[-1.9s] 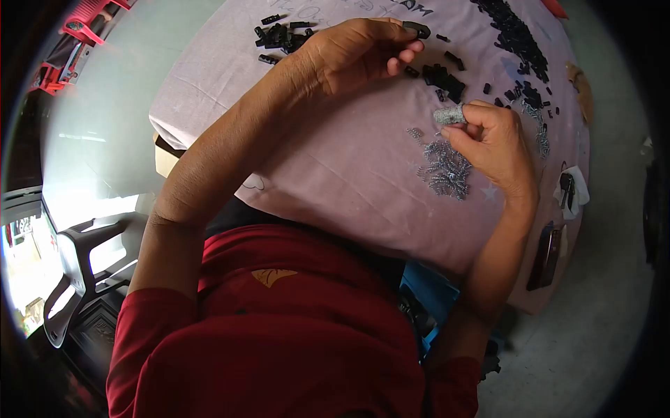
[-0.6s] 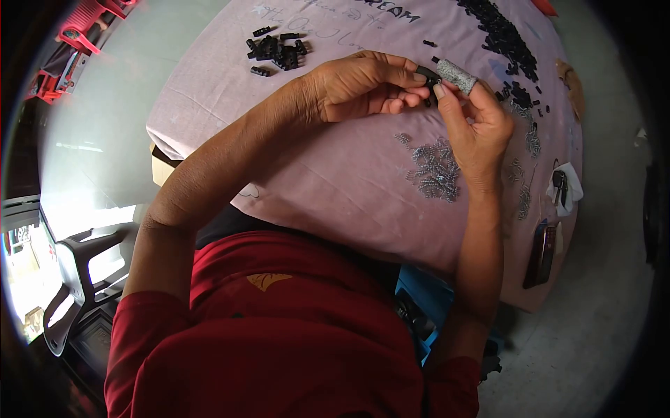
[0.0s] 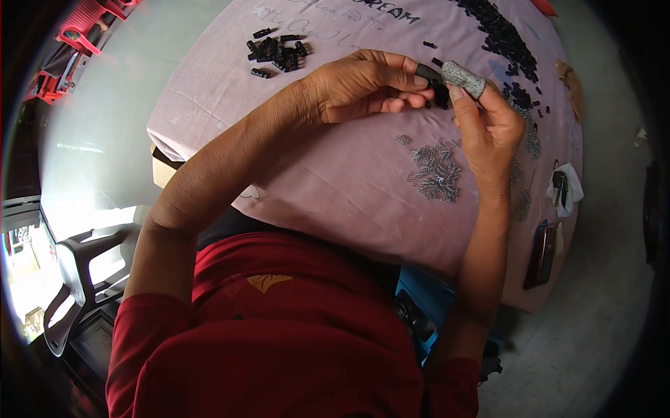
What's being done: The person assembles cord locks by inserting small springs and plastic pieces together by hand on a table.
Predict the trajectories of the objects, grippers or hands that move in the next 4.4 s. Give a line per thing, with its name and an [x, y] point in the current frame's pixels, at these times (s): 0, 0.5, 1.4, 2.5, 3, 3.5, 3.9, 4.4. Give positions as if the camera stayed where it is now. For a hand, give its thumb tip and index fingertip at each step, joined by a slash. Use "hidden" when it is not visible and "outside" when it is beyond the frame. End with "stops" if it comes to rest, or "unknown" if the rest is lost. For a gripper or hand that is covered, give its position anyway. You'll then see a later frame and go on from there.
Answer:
black plastic cord lock body: [432, 84] [433, 91] [417, 57] [433, 78] [434, 76] [433, 76] [436, 76] [434, 82]
left hand: [418, 79]/[424, 80] [420, 84]/[427, 86] [405, 53]/[413, 56] [421, 73]/[429, 79] [419, 72]/[430, 82] [420, 71]/[432, 82] [424, 71]/[433, 82] [425, 77]/[433, 91]
right hand: [455, 92]/[451, 79] [452, 94]/[452, 82] [426, 105]/[428, 94] [459, 83]/[453, 66] [457, 81]/[451, 66] [453, 85]/[451, 65] [453, 86]/[451, 68] [450, 92]/[448, 80]

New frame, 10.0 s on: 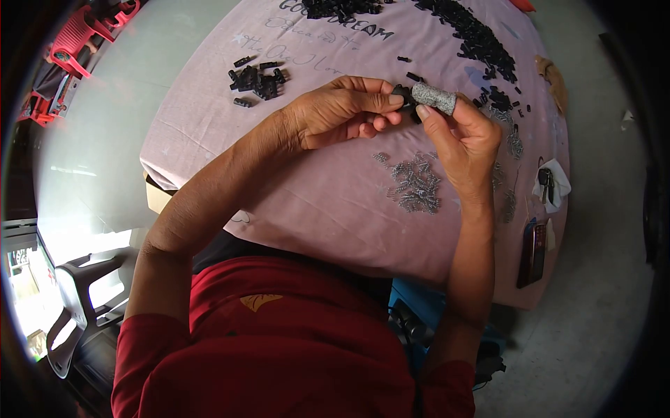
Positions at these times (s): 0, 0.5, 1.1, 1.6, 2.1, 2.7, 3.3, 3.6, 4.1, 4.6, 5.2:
black plastic cord lock body: [406, 100] [408, 105] [411, 101] [411, 103] [413, 104] [410, 101] [407, 108] [408, 106] [405, 104] [406, 109] [406, 114]
left hand: [397, 100]/[400, 105] [399, 103]/[402, 106] [401, 98]/[404, 104] [403, 102]/[406, 105] [403, 104]/[407, 105] [402, 99]/[407, 107] [406, 100]/[414, 111] [402, 98]/[407, 111] [401, 95]/[403, 103] [404, 104]/[412, 110] [401, 107]/[411, 116]
right hand: [426, 108]/[424, 95] [424, 109]/[423, 97] [427, 107]/[424, 90] [428, 107]/[426, 91] [429, 105]/[426, 92] [414, 112]/[419, 89] [396, 119]/[411, 94] [416, 106]/[414, 91] [392, 121]/[412, 85] [401, 120]/[413, 91] [402, 120]/[415, 97]

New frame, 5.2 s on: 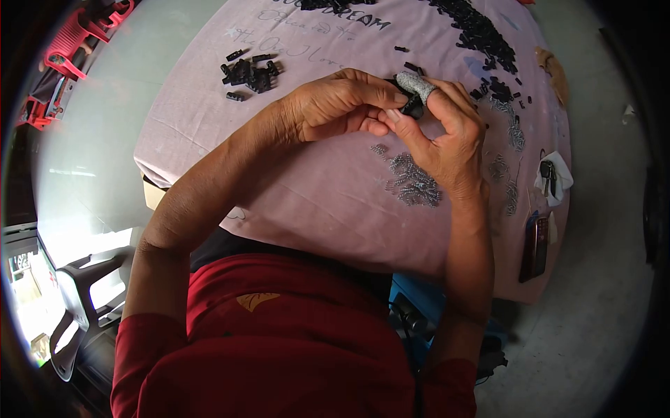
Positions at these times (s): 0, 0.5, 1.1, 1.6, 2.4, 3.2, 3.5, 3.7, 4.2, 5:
black plastic cord lock body: hidden hidden hidden hidden [376, 89] [378, 85] [389, 85] stops
small metal spring: hidden hidden hidden hidden hidden hidden [415, 105] [412, 96] [414, 88] [399, 90]
left hand: [398, 97]/[409, 107] [397, 102]/[408, 109] [399, 102]/[405, 113] [412, 95]/[416, 113] [309, 66]/[312, 46] [376, 90]/[377, 86] [385, 84]/[391, 90] [382, 85]/[390, 93] [379, 81]/[388, 85] [380, 84]/[392, 92]
right hand: [399, 110]/[413, 86] [400, 112]/[412, 98] [402, 112]/[413, 106] [405, 105]/[416, 94] [422, 129]/[433, 133] [429, 112]/[431, 112] [426, 108]/[428, 108] [423, 99]/[420, 86] [427, 96]/[425, 78] [413, 95]/[413, 79]

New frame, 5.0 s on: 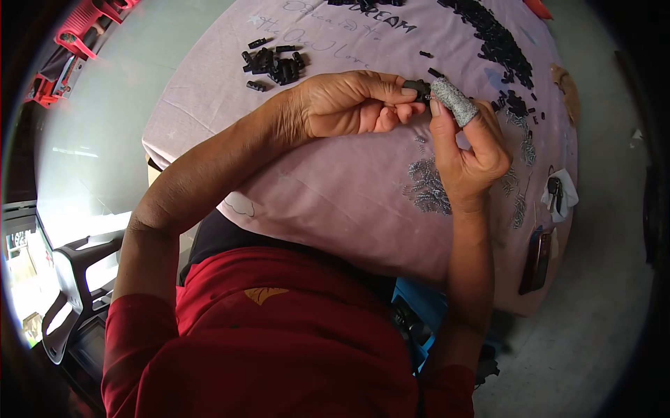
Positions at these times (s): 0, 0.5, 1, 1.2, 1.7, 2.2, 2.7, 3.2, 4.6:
black plastic cord lock body: [422, 94] [421, 100] [410, 69] [410, 73] [403, 65] [396, 51] [391, 48] [404, 67] [417, 97]
black plastic cord lock plunger: hidden hidden hidden hidden hidden hidden hidden [436, 54] [424, 99]
left hand: [410, 89]/[420, 97] [411, 96]/[422, 99] [395, 64]/[408, 69] [393, 68]/[406, 72] [387, 61]/[399, 66] [380, 50]/[393, 57] [377, 48]/[388, 55] [392, 66]/[401, 69] [404, 92]/[409, 93]
right hand: [441, 103]/[444, 88] [438, 102]/[439, 83] [417, 107]/[421, 102] [422, 109]/[422, 101] [447, 114]/[449, 102] [436, 92]/[434, 81] [450, 70]/[459, 75] [442, 58]/[439, 56] [431, 102]/[427, 90]

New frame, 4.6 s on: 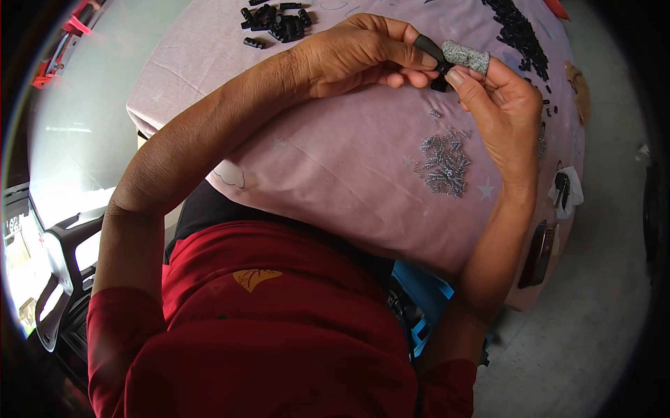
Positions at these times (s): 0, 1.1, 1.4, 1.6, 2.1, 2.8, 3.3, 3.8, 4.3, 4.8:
black plastic cord lock body: [440, 66] [442, 48] [443, 52] [440, 60] [441, 64] [438, 64] [433, 66] [439, 66] stops
black plastic cord lock plunger: [447, 69] [452, 48] [452, 52] [445, 58] [446, 60] [445, 57] [445, 60] [449, 60] [445, 68] hidden
left hand: [426, 58]/[430, 61] [430, 40]/[442, 44] [427, 45]/[440, 51] [426, 54]/[437, 64] [430, 58]/[437, 66] [429, 50]/[441, 62] [429, 53]/[440, 66] [429, 55]/[438, 70] [429, 60]/[435, 75] [434, 62]/[441, 74]
right hand: [455, 73]/[451, 59] [457, 57]/[453, 49] [459, 58]/[455, 47] [454, 61]/[452, 53] [452, 63]/[451, 51] [424, 67]/[445, 43] [424, 69]/[446, 51] [429, 70]/[451, 64] [430, 73]/[443, 60] [434, 72]/[442, 58]

